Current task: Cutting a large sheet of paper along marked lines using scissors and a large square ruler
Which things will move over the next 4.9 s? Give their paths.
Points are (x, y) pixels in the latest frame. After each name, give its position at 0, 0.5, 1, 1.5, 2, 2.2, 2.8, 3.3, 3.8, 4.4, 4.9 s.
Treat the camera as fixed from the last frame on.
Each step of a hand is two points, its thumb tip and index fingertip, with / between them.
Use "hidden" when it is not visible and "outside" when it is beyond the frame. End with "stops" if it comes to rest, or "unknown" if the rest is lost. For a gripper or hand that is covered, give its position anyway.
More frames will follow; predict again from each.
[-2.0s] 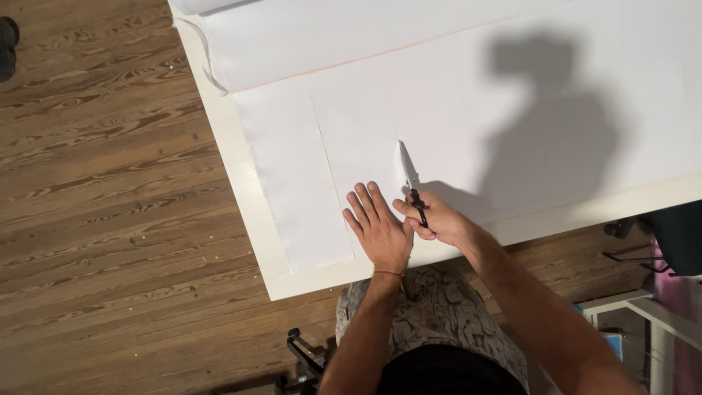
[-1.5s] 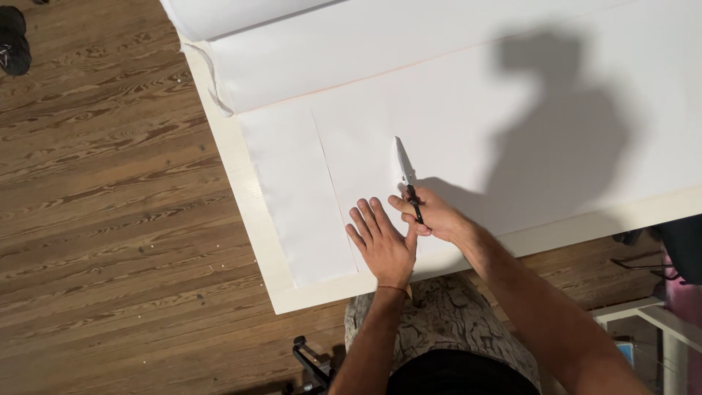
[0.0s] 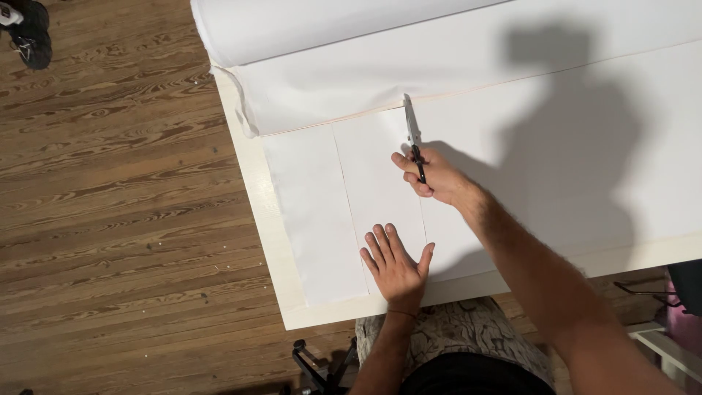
black-handled scissors: (415, 140) (462, 261) (508, 321) (508, 309) (504, 306) (503, 305) (502, 305) (502, 303) (500, 293) (502, 280) (503, 263)
left hand: (434, 245)/(388, 226) (430, 250)/(387, 230) (428, 257)/(422, 246) (482, 234)/(461, 215) (481, 232)/(459, 211) stops
right hand: (393, 151)/(407, 160) (446, 278)/(454, 277) (491, 333)/(499, 338) (491, 322)/(500, 327) (489, 321)/(497, 323) (488, 320)/(497, 322) (485, 316)/(494, 323) (486, 316)/(500, 320) (483, 305)/(492, 312) (484, 291)/(495, 299) (486, 274)/(497, 283)

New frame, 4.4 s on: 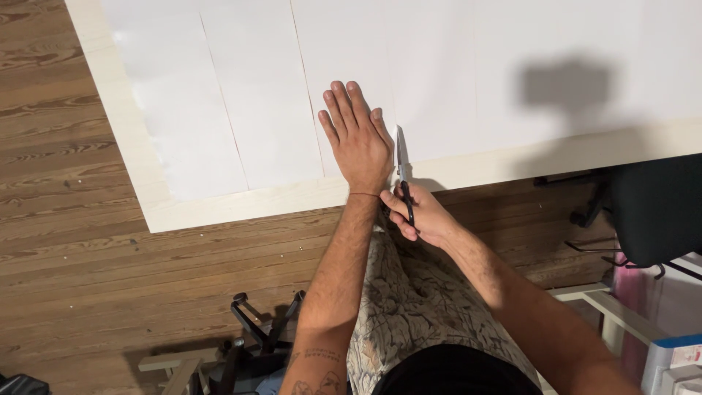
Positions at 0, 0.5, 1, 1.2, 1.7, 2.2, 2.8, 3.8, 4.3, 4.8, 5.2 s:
black-handled scissors: (403, 177) (401, 152) (402, 124) (401, 115) (397, 85) (393, 41) outside (401, 40) (496, 205) (488, 195) (481, 193)
left hand: (377, 110)/(350, 83) (377, 109)/(350, 82) (380, 109)/(351, 82) (383, 111)/(351, 83) (394, 111)/(351, 81) (407, 109)/(350, 78) (412, 108)/(349, 76) (406, 110)/(345, 80) (386, 111)/(350, 86) (465, 93)/(434, 66) (468, 90)/(436, 63)
right hand: (381, 189)/(395, 201) (380, 164)/(395, 179) (379, 138)/(393, 152) (378, 130)/(392, 144) (373, 97)/(389, 113) (365, 52)/(385, 71) (360, 8)/(382, 25) (375, 60)/(391, 72) (479, 214)/(466, 223) (473, 210)/(468, 222) (463, 210)/(462, 220)

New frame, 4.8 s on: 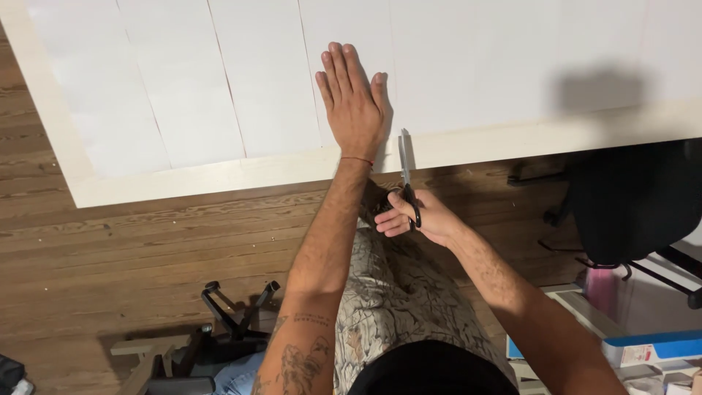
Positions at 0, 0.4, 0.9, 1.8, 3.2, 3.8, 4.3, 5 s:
black-handled scissors: (407, 181) (404, 180) (403, 174) (403, 163) (396, 115) (397, 89) (394, 60) (393, 26)
right hand: (388, 195)/(390, 208) (384, 195)/(387, 207) (383, 190)/(391, 201) (380, 178)/(386, 192) (373, 126)/(388, 147) (373, 105)/(386, 125) (367, 73)/(383, 98) (365, 44)/(384, 66)

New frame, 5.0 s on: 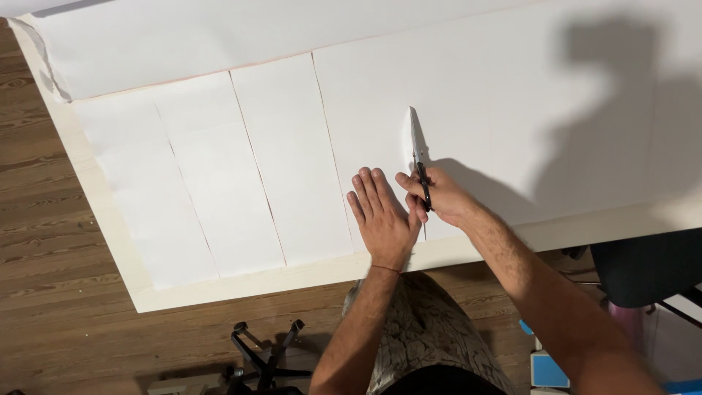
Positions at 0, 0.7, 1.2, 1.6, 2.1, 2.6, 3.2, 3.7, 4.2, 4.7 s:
black-handled scissors: (419, 158) (415, 129) (413, 103) (413, 84) (449, 184) (504, 306) (554, 339) (529, 316) (530, 286) (500, 276)
left hand: (412, 196)/(375, 171) (434, 198)/(374, 169) (435, 197)/(376, 168) (435, 197)/(376, 169) (431, 207)/(369, 173) (554, 325)/(545, 300) (600, 373)/(619, 345) (557, 333)/(576, 292) (493, 256)/(488, 236) (471, 190)/(443, 168)
right hand: (395, 175)/(412, 190) (391, 143)/(410, 157) (389, 118)/(410, 134) (389, 97)/(409, 112) (439, 221)/(441, 199) (491, 321)/(487, 308) (541, 334)/(543, 333) (526, 331)/(523, 303) (514, 309)/(519, 306) (484, 292)/(491, 298)

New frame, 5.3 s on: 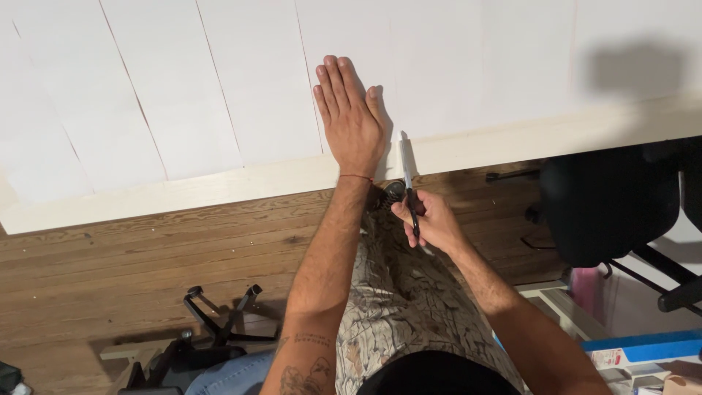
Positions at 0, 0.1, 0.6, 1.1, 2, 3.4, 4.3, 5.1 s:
black-handled scissors: (409, 187) (409, 186) (411, 185) (411, 180) (411, 180) (412, 167) (405, 139) (401, 99)
right hand: (391, 206)/(402, 214) (391, 207)/(403, 214) (395, 207)/(404, 213) (393, 200)/(404, 208) (390, 199)/(400, 207) (392, 183)/(400, 195) (384, 154)/(397, 172) (378, 112)/(394, 134)

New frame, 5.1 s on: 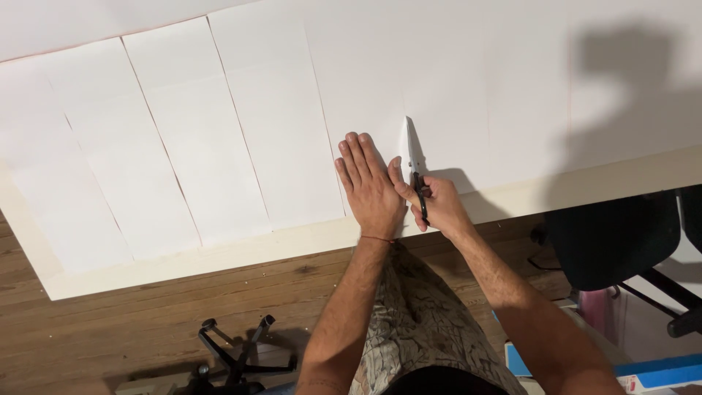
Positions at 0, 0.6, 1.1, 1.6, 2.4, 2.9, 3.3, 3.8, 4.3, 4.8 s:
black-handled scissors: (415, 170) (412, 136) (410, 111) (407, 79) (401, 27) (426, 90) (508, 240) (510, 231) (504, 222) (503, 221)
left hand: (399, 158)/(362, 136) (399, 157)/(363, 134) (419, 160)/(363, 134) (426, 160)/(362, 132) (427, 162)/(364, 134) (425, 159)/(363, 129) (402, 161)/(356, 134) (461, 127)/(430, 107) (467, 125)/(433, 108) (467, 124)/(433, 107)
right hand: (395, 183)/(409, 200) (390, 147)/(404, 168) (389, 124)/(405, 144) (386, 91)/(405, 115) (380, 34)/(400, 66) (406, 101)/(425, 127) (492, 250)/(496, 266) (495, 246)/(508, 257) (487, 238)/(500, 247) (489, 238)/(495, 245)

